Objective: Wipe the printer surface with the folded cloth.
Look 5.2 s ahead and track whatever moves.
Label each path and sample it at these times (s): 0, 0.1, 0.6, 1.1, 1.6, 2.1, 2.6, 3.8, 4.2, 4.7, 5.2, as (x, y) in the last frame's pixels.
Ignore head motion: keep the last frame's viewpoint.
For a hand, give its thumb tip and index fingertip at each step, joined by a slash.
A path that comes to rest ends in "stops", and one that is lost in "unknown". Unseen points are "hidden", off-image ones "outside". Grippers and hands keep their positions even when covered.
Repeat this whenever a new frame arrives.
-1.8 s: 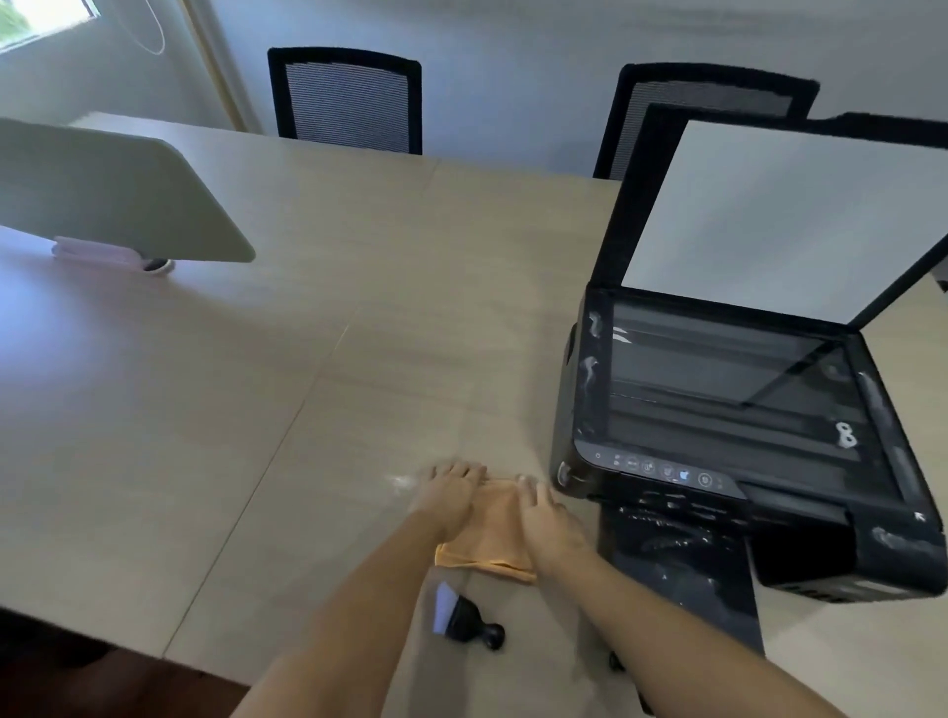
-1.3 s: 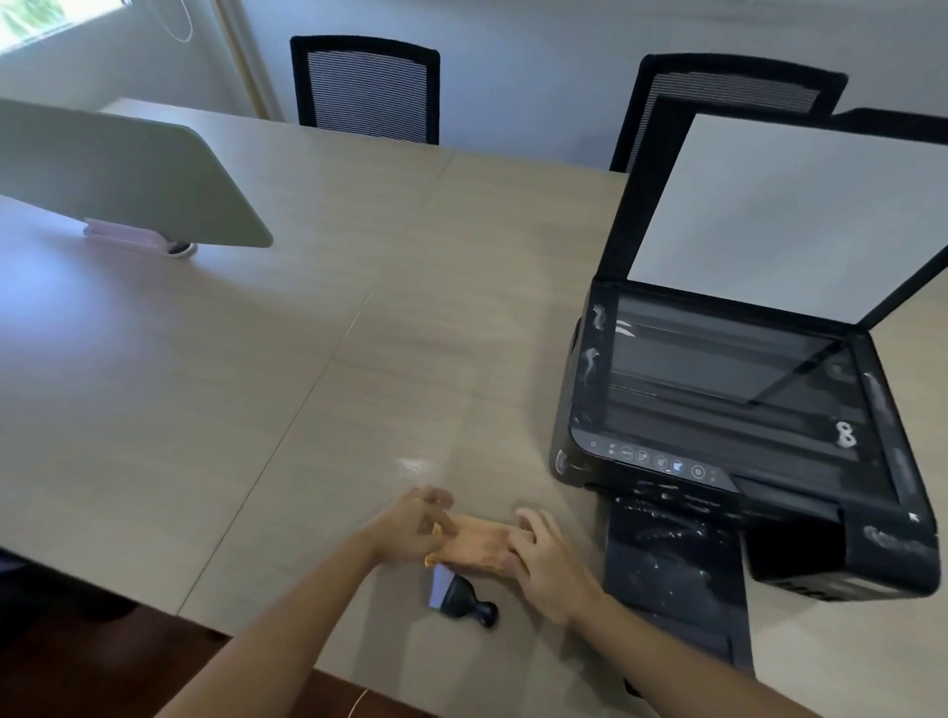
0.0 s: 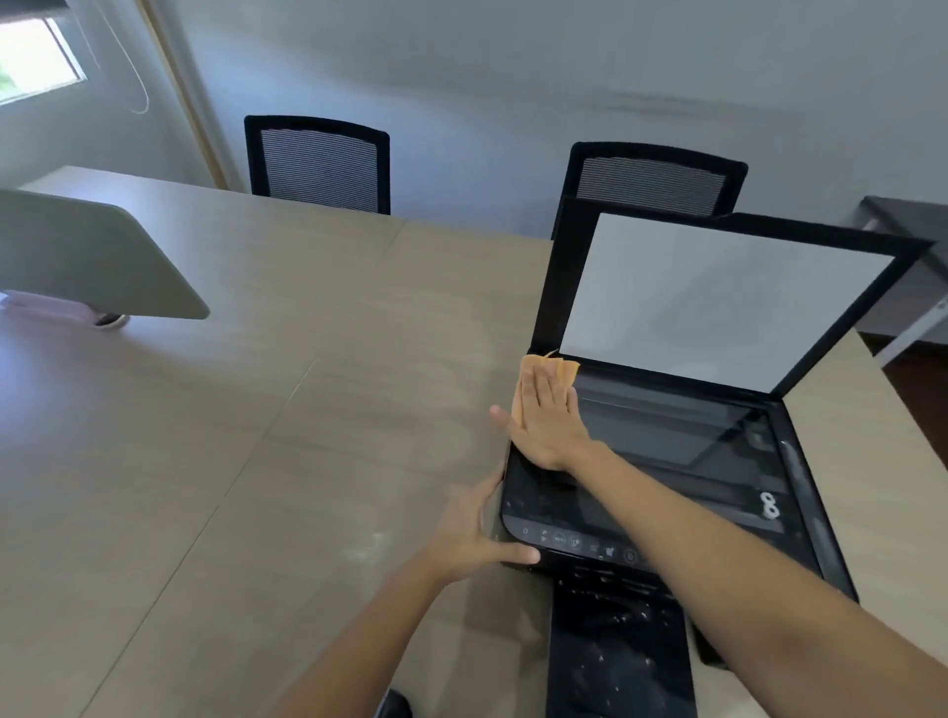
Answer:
orange cloth: (545, 382) (546, 376) (544, 384) (533, 425) (549, 472) (563, 489) (622, 508) (779, 552) (804, 553) (817, 459) (852, 528)
left hand: (537, 555)/(522, 464) (536, 554)/(524, 462) (540, 555)/(517, 458) (537, 556)/(506, 462) (536, 562)/(506, 469) (531, 568)/(508, 471) (531, 568)/(508, 472) (576, 553)/(517, 459) (613, 555)/(504, 459) stops
right hand: (494, 411)/(532, 371) (502, 396)/(532, 362) (516, 413)/(532, 375) (513, 445)/(524, 401) (535, 502)/(537, 448) (545, 518)/(547, 460) (606, 553)/(605, 490) (762, 587)/(747, 522) (778, 591)/(756, 532) (782, 485)/(780, 458) (824, 573)/(816, 521)

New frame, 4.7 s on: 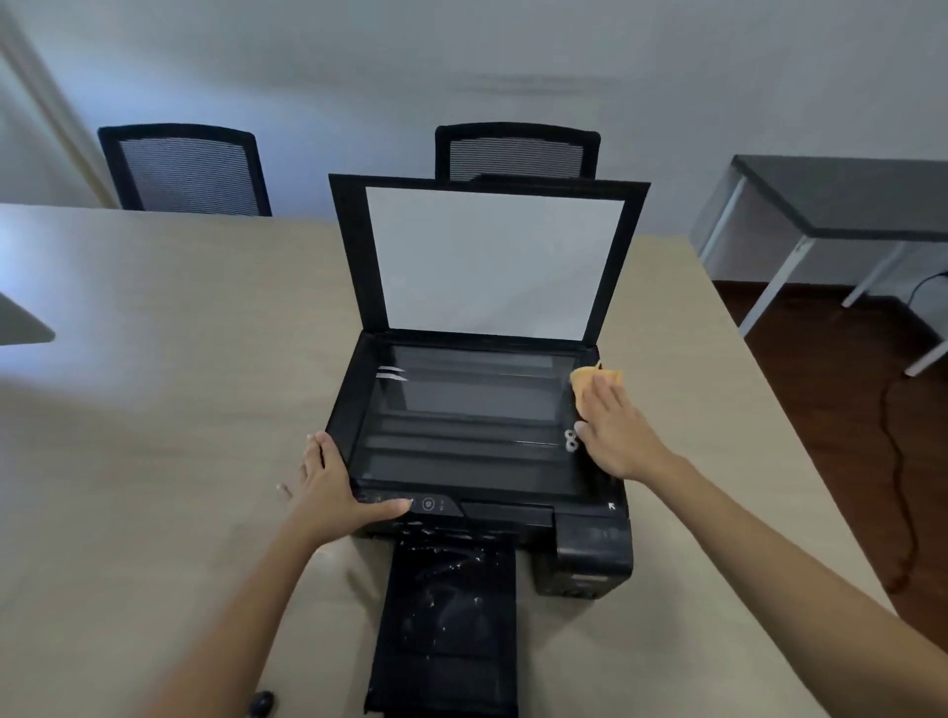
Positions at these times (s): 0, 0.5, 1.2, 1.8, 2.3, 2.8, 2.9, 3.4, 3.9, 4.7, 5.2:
orange cloth: (595, 389) (605, 447) (612, 502) (576, 521) (591, 493) (578, 404) (584, 436) (535, 521) (284, 573) (332, 490) (312, 490)
left hand: (412, 504)/(322, 430) (410, 499)/(320, 429) (411, 501)/(322, 428) (408, 504)/(322, 430) (410, 499)/(322, 428) (408, 500)/(320, 428) (409, 500)/(320, 429) (401, 493)/(322, 431) (257, 521)/(325, 506) (304, 494)/(338, 469) (300, 508)/(312, 484)
right hand: (579, 418)/(588, 395) (583, 486)/(601, 445) (605, 526)/(608, 496) (571, 531)/(582, 485) (589, 497)/(607, 465) (580, 396)/(595, 370) (585, 430)/(594, 401) (535, 541)/(523, 484) (274, 517)/(269, 525) (592, 403)/(614, 402) (594, 410)/(599, 418)

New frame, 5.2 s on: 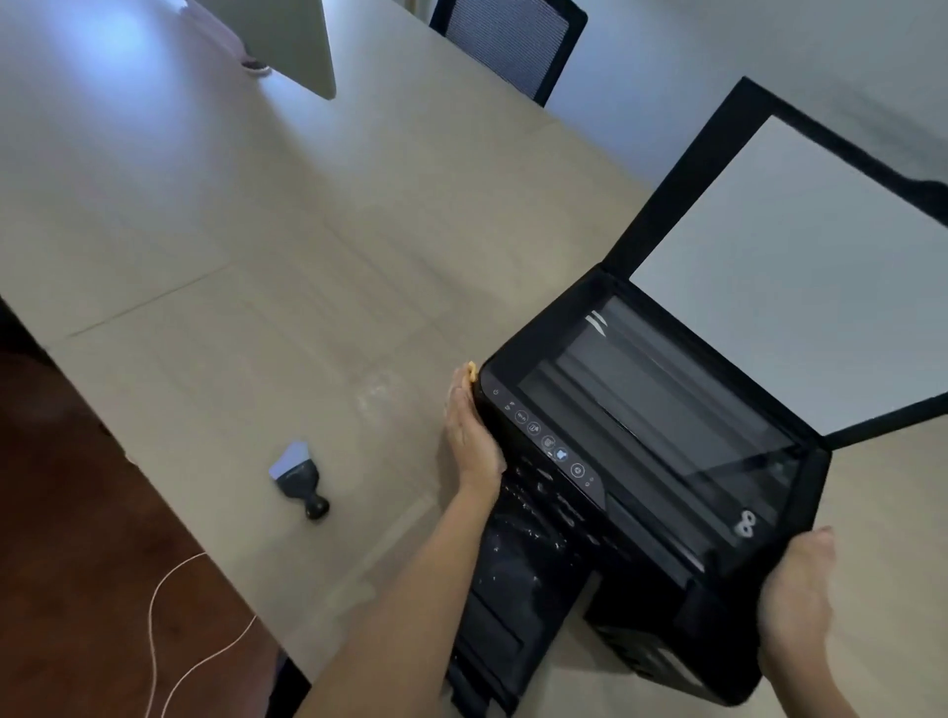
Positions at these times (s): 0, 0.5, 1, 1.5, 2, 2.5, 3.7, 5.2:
orange cloth: (471, 375) (553, 459) (528, 419) (555, 503) (664, 618) (655, 633) (681, 680) (620, 538)
left hand: (457, 383)/(469, 369) (560, 464)/(499, 445) (548, 431)/(486, 413) (587, 502)/(539, 491) (690, 623)/(646, 580) (671, 642)/(661, 590) (620, 606)/(620, 603) (661, 565)/(670, 520)
right hand: (837, 529)/(793, 529) (837, 534)/(818, 534) (820, 533)/(815, 524) (811, 532)/(820, 522) (814, 531)/(815, 521) (802, 529)/(817, 521) (809, 534)/(808, 522) (797, 529)/(804, 519)

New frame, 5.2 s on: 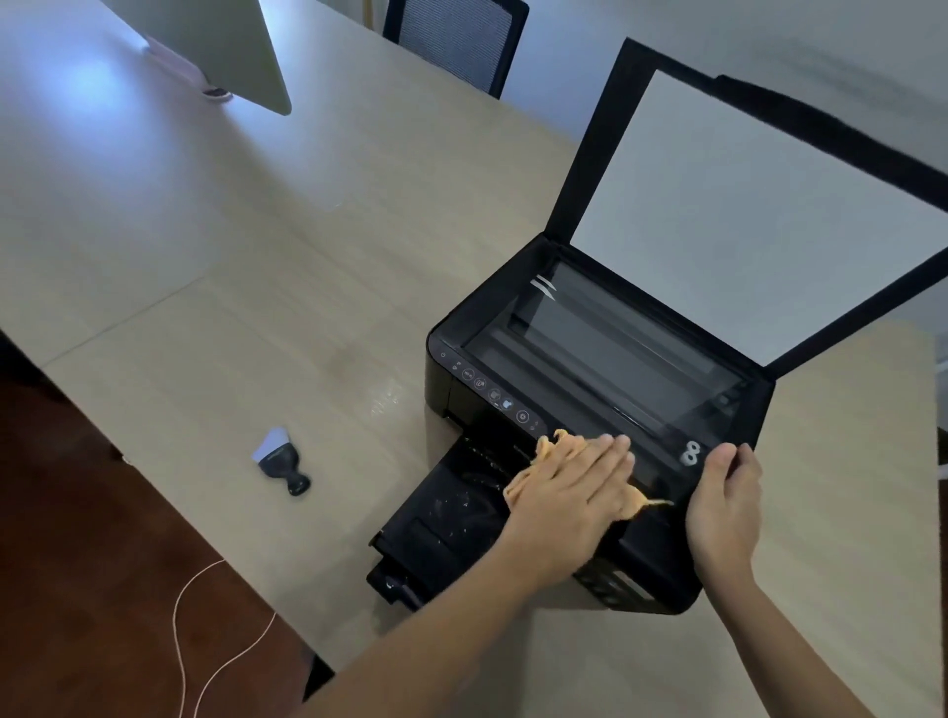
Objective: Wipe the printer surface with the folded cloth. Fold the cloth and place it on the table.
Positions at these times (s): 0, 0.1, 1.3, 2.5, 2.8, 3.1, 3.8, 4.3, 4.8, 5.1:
orange cloth: (570, 474) (524, 426) (350, 382) (308, 229) (294, 213) (282, 354) (312, 366) (273, 352) (350, 368) (359, 369)
left hand: (605, 491)/(615, 453) (542, 435)/(543, 387) (359, 335)/(369, 325) (266, 189)/(260, 195) (212, 235)/(215, 229) (197, 357)/(200, 356) (289, 358)/(306, 345) (245, 352)/(258, 311) (321, 367)/(348, 350) (339, 365)/(370, 344)
right hand: (730, 446)/(745, 441) (730, 444)/(747, 440) (428, 351)/(441, 346) (428, 211)/(421, 215) (382, 263)/(376, 274) (349, 412)/(346, 421) (365, 381)/(371, 386) (280, 375)/(283, 377) (367, 412)/(367, 383) (349, 420)/(363, 404)

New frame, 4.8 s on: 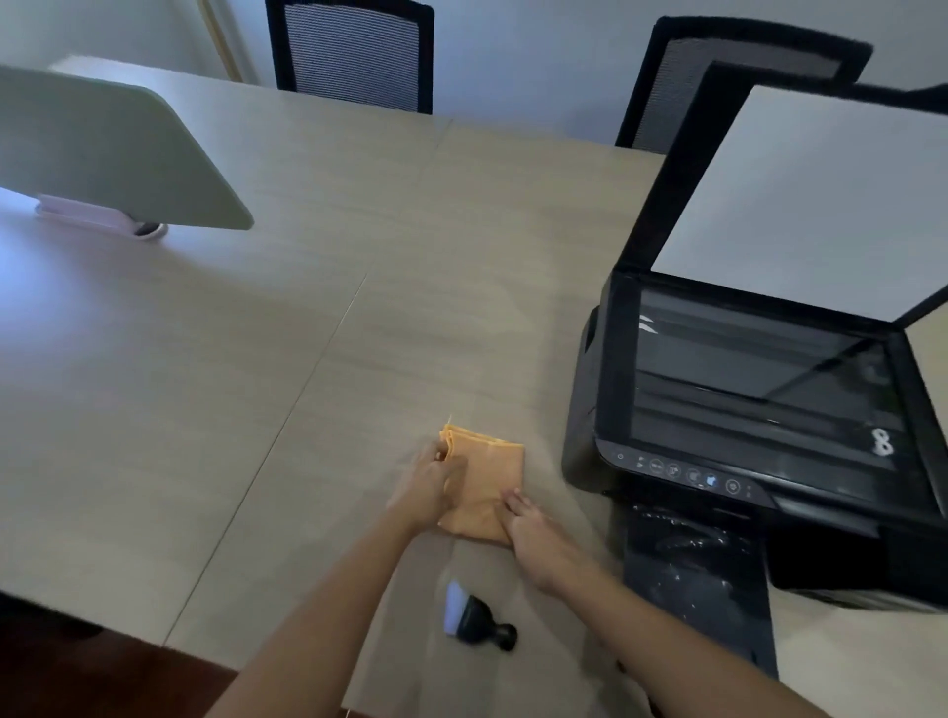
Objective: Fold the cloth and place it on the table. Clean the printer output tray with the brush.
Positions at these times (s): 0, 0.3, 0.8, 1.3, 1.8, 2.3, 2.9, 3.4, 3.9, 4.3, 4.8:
small black brush with pale bristles: (476, 619) (476, 619) (508, 614) (702, 705) outside (794, 682) (839, 645) (809, 592) (790, 570) (785, 561) (760, 596)
left hand: (452, 499)/(463, 464) (467, 486)/(483, 449) (477, 514)/(479, 535) (623, 651)/(633, 670) (620, 651)/(626, 667) (620, 648)/(623, 660) (623, 648)/(628, 665) stops
right hand: (521, 523)/(497, 489) (517, 545)/(513, 517) (527, 639)/(540, 627) (723, 684)/(736, 696) outside (806, 678)/(821, 681) (847, 647)/(860, 653) (810, 591)/(829, 596) (799, 582)/(804, 585) (791, 573)/(799, 575) (781, 612)/(791, 610)

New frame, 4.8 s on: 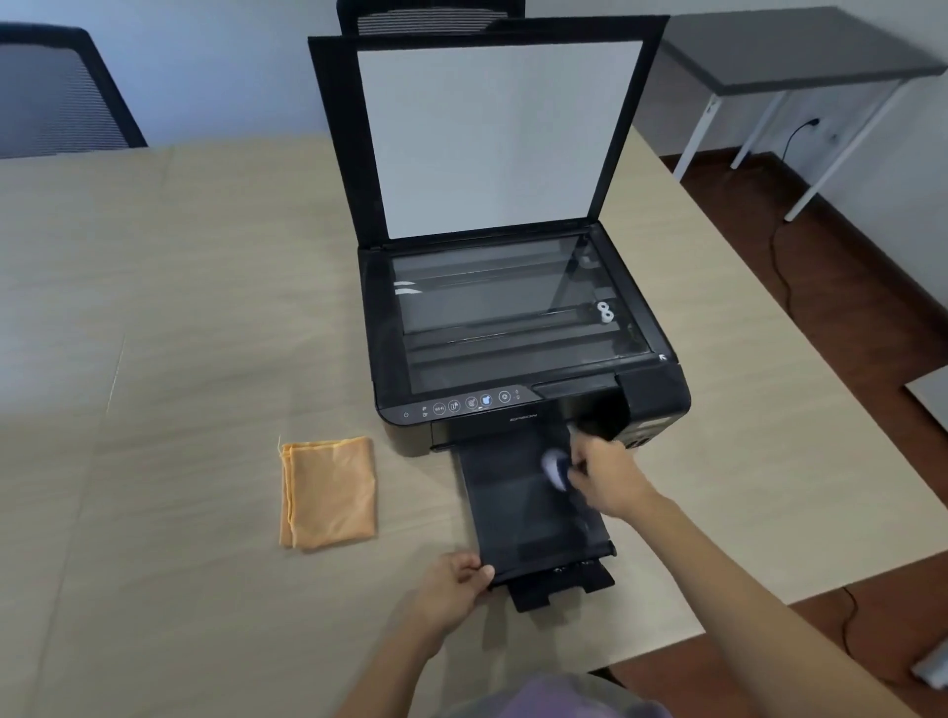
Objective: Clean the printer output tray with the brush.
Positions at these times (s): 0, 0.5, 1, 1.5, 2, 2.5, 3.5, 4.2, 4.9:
small black brush with pale bristles: (567, 468) (512, 541) (608, 537) (529, 580) (593, 560) (593, 499) (605, 490) (433, 541) (320, 606)
left hand: (489, 568)/(489, 584) (491, 574)/(495, 582) (491, 573)/(489, 575) (492, 572)/(486, 578) (493, 570)/(490, 578) (488, 570)/(487, 580) (489, 575)/(485, 584) (434, 536)/(408, 513) (307, 580)/(272, 570)
right hand: (580, 473)/(582, 468) (522, 532)/(529, 529) (612, 527)/(622, 529) (551, 584)/(548, 585) (590, 557)/(591, 557) (595, 498)/(607, 502) (614, 486)/(625, 495) (454, 514)/(452, 533) (375, 572)/(366, 565)

